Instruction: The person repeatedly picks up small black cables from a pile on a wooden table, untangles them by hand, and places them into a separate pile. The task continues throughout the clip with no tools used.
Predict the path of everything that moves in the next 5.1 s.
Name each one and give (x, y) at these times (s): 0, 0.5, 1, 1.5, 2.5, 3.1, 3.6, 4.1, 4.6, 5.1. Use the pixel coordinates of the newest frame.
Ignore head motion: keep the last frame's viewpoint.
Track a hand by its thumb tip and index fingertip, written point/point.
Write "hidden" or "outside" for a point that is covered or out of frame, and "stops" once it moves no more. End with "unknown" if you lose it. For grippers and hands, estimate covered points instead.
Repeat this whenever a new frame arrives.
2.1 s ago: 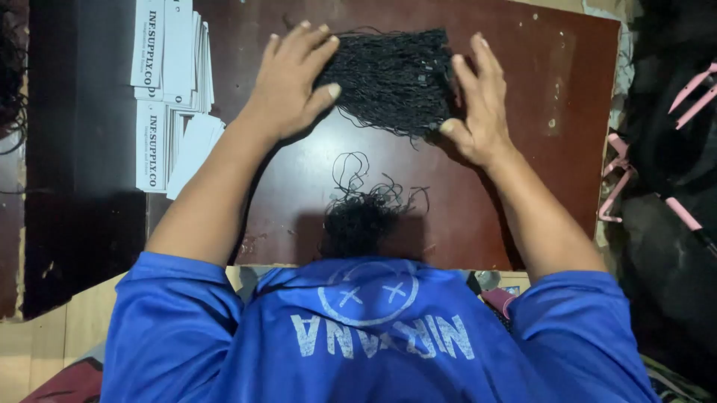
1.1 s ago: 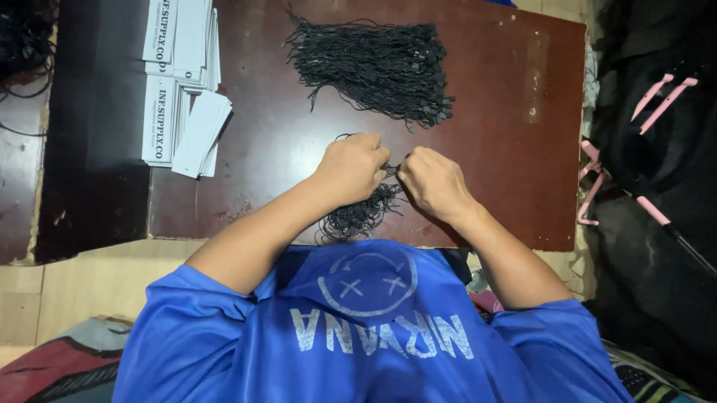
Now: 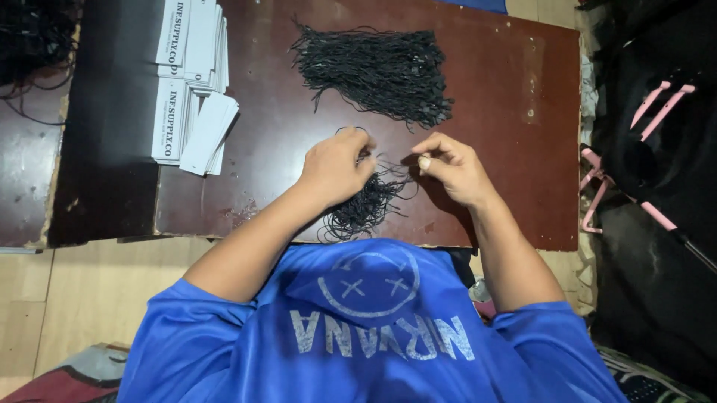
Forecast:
thin black cord: (401, 166) (405, 156) (410, 149) (410, 153) (388, 162) (391, 155) (399, 143) (394, 143) (399, 147) (392, 124)
left hand: (370, 161)/(371, 151) (389, 165)/(392, 167) (406, 172)/(406, 141) (386, 160)/(385, 157) (383, 147)/(380, 153) (380, 153)/(383, 158) (361, 137)/(363, 140) (365, 137)/(354, 135) (372, 140)/(369, 146) (345, 100)/(342, 104)
right hand: (420, 162)/(416, 153) (426, 149)/(423, 146) (424, 146)/(419, 145) (444, 139)/(442, 142) (397, 164)/(402, 165) (404, 158)/(405, 163) (454, 129)/(447, 134) (438, 136)/(430, 138) (438, 135)/(431, 138) (445, 127)/(442, 131)

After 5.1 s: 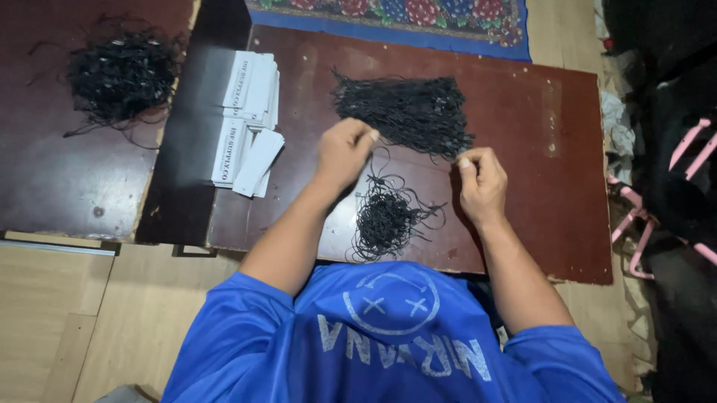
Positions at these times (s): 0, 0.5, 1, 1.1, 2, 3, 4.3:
thin black cord: (417, 154) (412, 146) (412, 145) (412, 145) (407, 146) (399, 146) hidden
thin black cord: hidden (379, 162) (379, 162) (379, 162) (379, 162) (387, 161) (427, 177)
left hand: (375, 133)/(372, 137) (362, 133)/(358, 132) (360, 131)/(356, 131) (361, 131)/(356, 132) (362, 132)/(355, 131) (382, 187)/(379, 181) (412, 187)/(410, 191)
right hand: (466, 157)/(463, 160) (463, 157)/(466, 159) (463, 151)/(466, 153) (462, 150)/(466, 152) (455, 153)/(458, 155) (449, 163)/(446, 160) (451, 171)/(450, 178)

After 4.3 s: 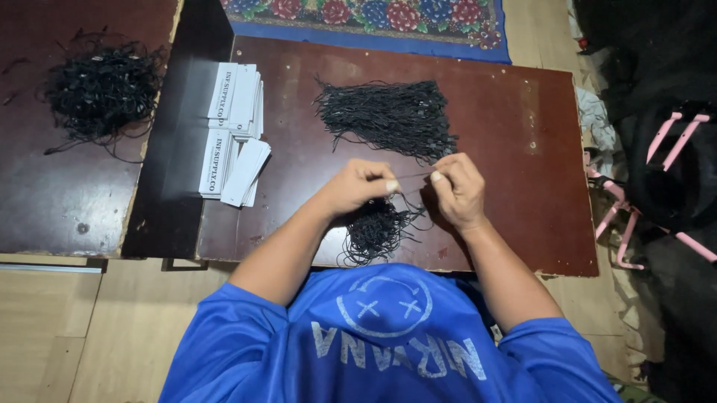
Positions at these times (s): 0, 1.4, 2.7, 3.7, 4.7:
thin black cord: (412, 176) (388, 150) (392, 158) stops
left hand: (398, 186)/(396, 190) (352, 144)/(353, 145) (355, 152)/(356, 151) (394, 198)/(395, 188) (390, 191)/(394, 185)
right hand: (436, 169)/(435, 176) (423, 172)/(423, 171) (427, 170)/(420, 167) (401, 194)/(402, 190) (402, 200)/(408, 198)

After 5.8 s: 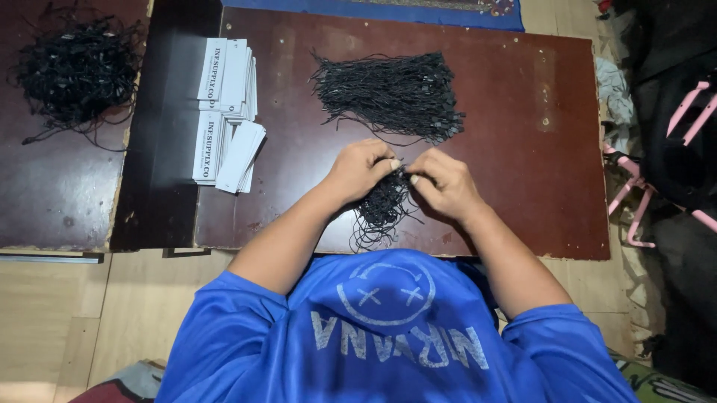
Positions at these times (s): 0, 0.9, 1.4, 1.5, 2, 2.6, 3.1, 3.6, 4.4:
left hand: (396, 163)/(392, 162) (384, 155)/(381, 149) (408, 189)/(404, 168) (405, 192)/(400, 178) (391, 182)/(392, 180) (387, 181)/(387, 180) (408, 190)/(410, 163) (397, 179)/(392, 179) (406, 180)/(402, 188)
right hand: (414, 175)/(407, 171) (399, 188)/(401, 191) (416, 170)/(411, 166) (411, 174)/(409, 170) (415, 181)/(412, 178) (420, 174)/(424, 170) (412, 176)/(408, 173) (417, 168)/(425, 167) (432, 157)/(432, 155)

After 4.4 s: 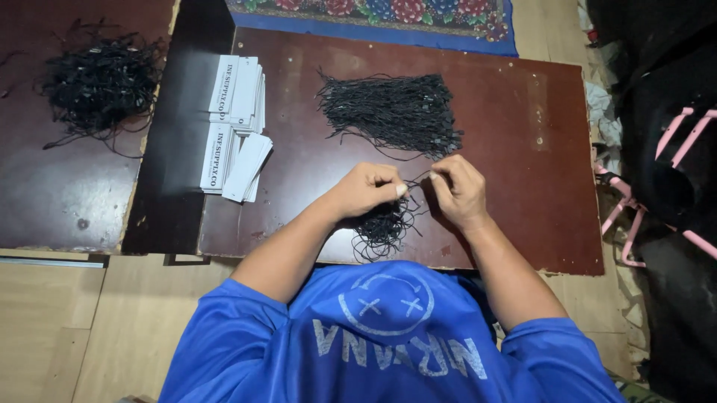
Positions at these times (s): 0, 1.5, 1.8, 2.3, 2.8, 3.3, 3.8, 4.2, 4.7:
thin black cord: (417, 180) (404, 179) (402, 180) (409, 166) (405, 158) (391, 148) (385, 153) (383, 153) (394, 151)
left hand: (407, 191)/(404, 199) (403, 181)/(402, 184) (397, 167)/(396, 171) (393, 165)/(390, 172) (375, 153)/(378, 155) (340, 128)/(339, 132) (336, 142)/(331, 140) (332, 141)/(329, 139) (377, 165)/(378, 155)
right hand: (433, 170)/(433, 168) (408, 190)/(412, 191) (409, 190)/(411, 192) (433, 171)/(430, 172) (439, 165)/(438, 167) (446, 158)/(445, 159) (434, 166)/(433, 163) (414, 175)/(420, 157) (413, 176)/(418, 156)

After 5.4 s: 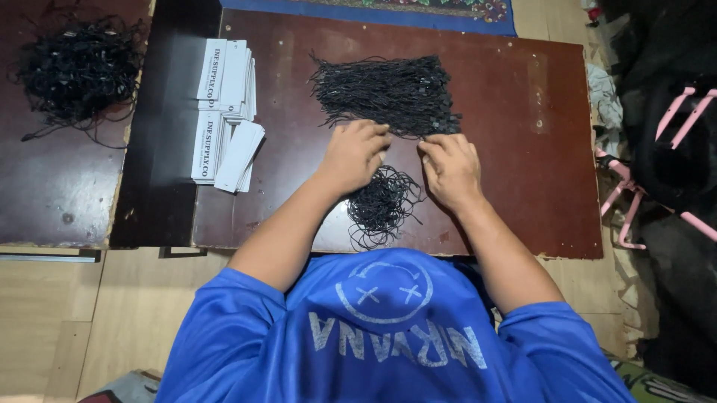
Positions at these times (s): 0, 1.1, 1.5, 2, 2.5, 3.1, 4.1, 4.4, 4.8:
thin black cord: hidden (400, 171) (395, 174) (413, 169) (396, 141) (380, 145) (385, 145) (391, 146) (394, 139)
left hand: (382, 154)/(390, 144) (389, 170)/(388, 167) (389, 170)/(385, 168) (403, 186)/(403, 182) (349, 119)/(350, 123) (344, 122)/(340, 126) (337, 125)/(342, 121) (362, 153)/(363, 154) (361, 137)/(365, 134)
right hand: (427, 157)/(421, 147) (411, 170)/(410, 168) (396, 184)/(403, 184) (425, 160)/(424, 162) (448, 146)/(445, 147) (415, 163)/(418, 165) (441, 152)/(434, 153) (432, 159)/(424, 161) (437, 154)/(429, 150)

